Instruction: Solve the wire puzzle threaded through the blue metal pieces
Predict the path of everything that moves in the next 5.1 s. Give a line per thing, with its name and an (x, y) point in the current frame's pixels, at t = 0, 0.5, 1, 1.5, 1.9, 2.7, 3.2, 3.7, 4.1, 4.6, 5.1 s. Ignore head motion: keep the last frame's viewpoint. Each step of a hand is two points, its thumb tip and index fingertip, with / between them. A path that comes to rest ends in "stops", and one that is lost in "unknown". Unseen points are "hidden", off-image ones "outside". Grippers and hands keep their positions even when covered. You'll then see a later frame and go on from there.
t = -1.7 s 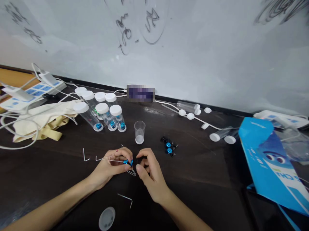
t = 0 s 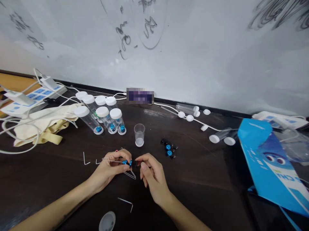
right hand: (142, 164)/(135, 163) (143, 163)/(136, 163) (145, 162)/(136, 160) stops

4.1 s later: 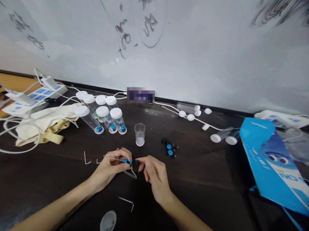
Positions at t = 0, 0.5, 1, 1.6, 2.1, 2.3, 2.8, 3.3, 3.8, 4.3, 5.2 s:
bent wire puzzle with blue and black metal pieces: (127, 162) (128, 162) (128, 163) (128, 163) (130, 167) (130, 169) (127, 168) (127, 165) stops
left hand: (131, 165)/(130, 163) (131, 165)/(131, 162) (131, 166)/(130, 162) (131, 166)/(131, 163) (134, 171)/(133, 167) (134, 175)/(133, 169) (130, 171)/(130, 166) (128, 167)/(129, 163) stops
right hand: (146, 161)/(135, 163) (147, 159)/(137, 162) (147, 160)/(136, 165) (140, 164)/(136, 160) (138, 166)/(138, 174) (138, 166)/(141, 181) (143, 159)/(137, 170) (134, 166)/(135, 167) (143, 159)/(136, 167) (145, 158)/(135, 163) (144, 157)/(137, 165)

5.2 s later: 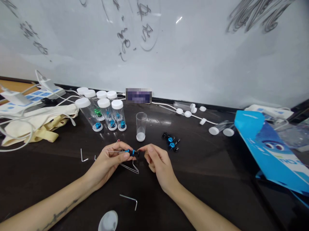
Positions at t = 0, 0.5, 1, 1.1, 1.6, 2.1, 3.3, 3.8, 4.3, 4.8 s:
right hand: (148, 145)/(140, 154) (148, 145)/(139, 154) (148, 145)/(139, 151) (148, 145)/(139, 151) (148, 145)/(138, 152) (148, 145)/(138, 150) stops

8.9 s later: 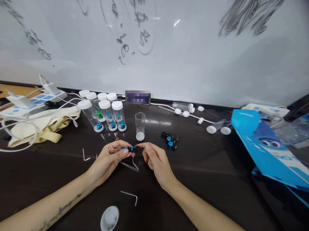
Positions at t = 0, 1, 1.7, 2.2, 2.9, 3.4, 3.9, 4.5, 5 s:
right hand: (146, 144)/(136, 147) (146, 144)/(136, 147) (146, 144)/(136, 146) (146, 144)/(136, 147) (146, 144)/(136, 146) (146, 144)/(135, 147) (146, 144)/(136, 146) (139, 150)/(138, 155) (138, 151)/(137, 157)

